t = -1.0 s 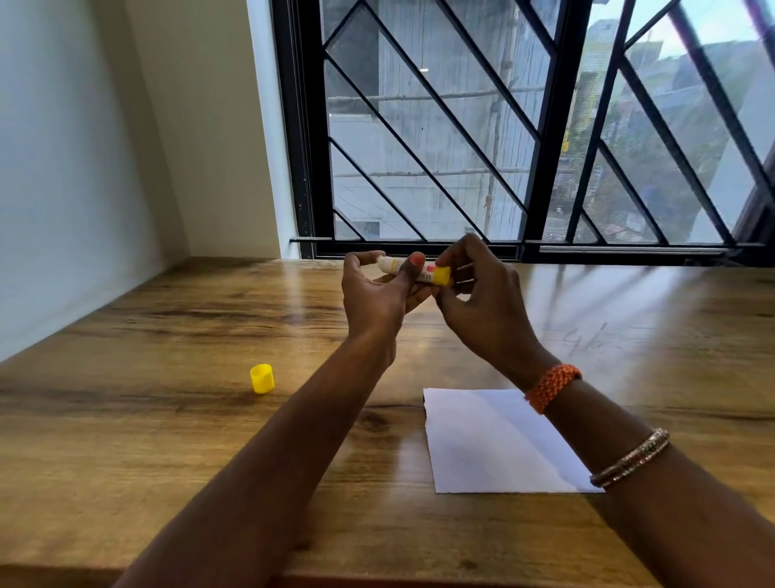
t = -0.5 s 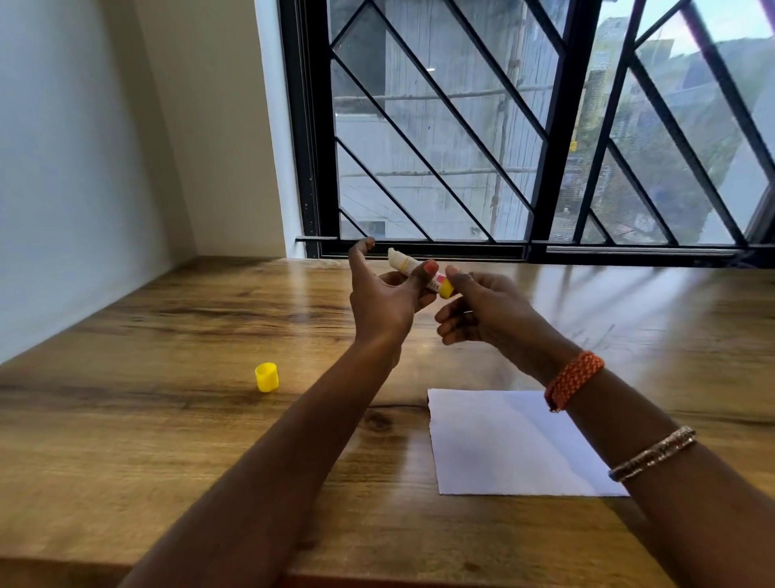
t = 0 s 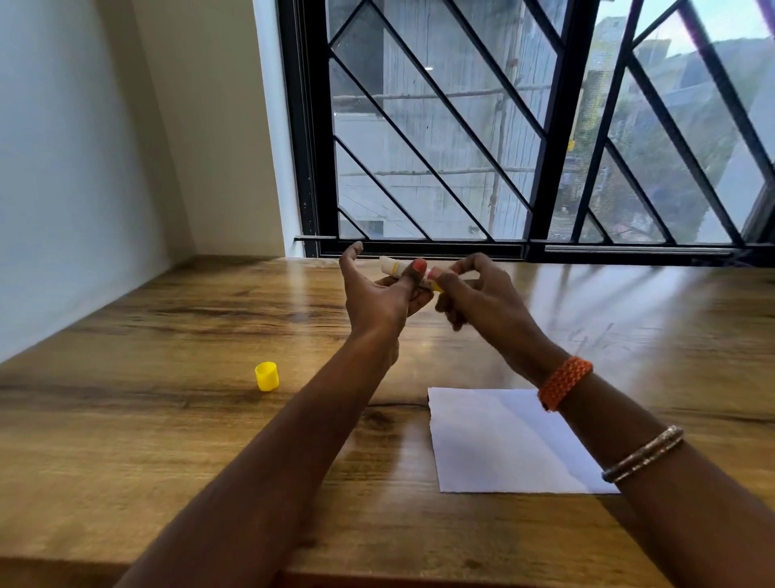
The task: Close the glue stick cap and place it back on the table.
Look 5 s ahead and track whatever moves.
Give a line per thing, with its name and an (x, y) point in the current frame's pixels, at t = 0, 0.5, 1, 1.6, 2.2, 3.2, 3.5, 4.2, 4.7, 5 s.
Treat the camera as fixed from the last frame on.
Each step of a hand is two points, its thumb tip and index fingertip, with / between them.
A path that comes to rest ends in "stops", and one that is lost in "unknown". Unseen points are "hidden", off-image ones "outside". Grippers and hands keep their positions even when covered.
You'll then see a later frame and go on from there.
white glue stick with yellow base: (412, 274) (414, 274) (420, 277) (419, 272) (421, 278) (412, 276) (419, 277) (400, 276) (234, 309) (256, 315)
yellow glue stick cap: (266, 376) (266, 376) (266, 376) (266, 376) (266, 376) (266, 376) (266, 376) (266, 376) (268, 369) (308, 326)
left hand: (424, 263)/(368, 240) (427, 263)/(376, 238) (427, 264)/(381, 244) (422, 262)/(377, 248) (418, 256)/(382, 254) (417, 263)/(392, 266) (416, 263)/(390, 263) (401, 259)/(370, 267) (241, 299)/(185, 270) (273, 317)/(216, 251)
right hand: (431, 272)/(441, 276) (434, 274)/(440, 280) (430, 273)/(441, 276) (429, 277)/(440, 272) (425, 286)/(431, 281) (419, 276)/(432, 280) (428, 291)/(432, 275) (418, 300)/(408, 275) (246, 380)/(256, 357) (286, 330)/(305, 327)

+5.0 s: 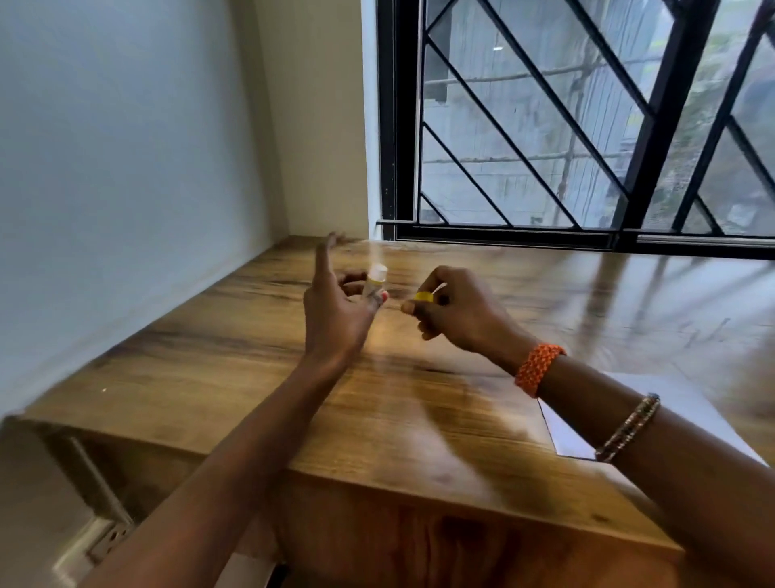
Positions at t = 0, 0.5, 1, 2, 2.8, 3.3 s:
white glue stick with yellow base: (373, 286) (458, 311) (465, 315) (448, 325) (477, 321) (476, 288)
yellow glue stick cap: (421, 298) (479, 313) (481, 310) (470, 320) (481, 291) (476, 267)
white sheet of paper: (648, 415) (648, 415) (648, 415) (648, 415) (593, 372) (551, 294)
left hand: (388, 289)/(343, 227) (443, 314)/(483, 233) (456, 323)/(468, 230) (460, 330)/(461, 238) (479, 332)/(460, 261) (482, 305)/(459, 256)
right hand: (399, 301)/(417, 300) (461, 325)/(457, 315) (475, 319)/(471, 285) (469, 317)/(475, 308) (540, 302)/(535, 305) (567, 281)/(562, 270)

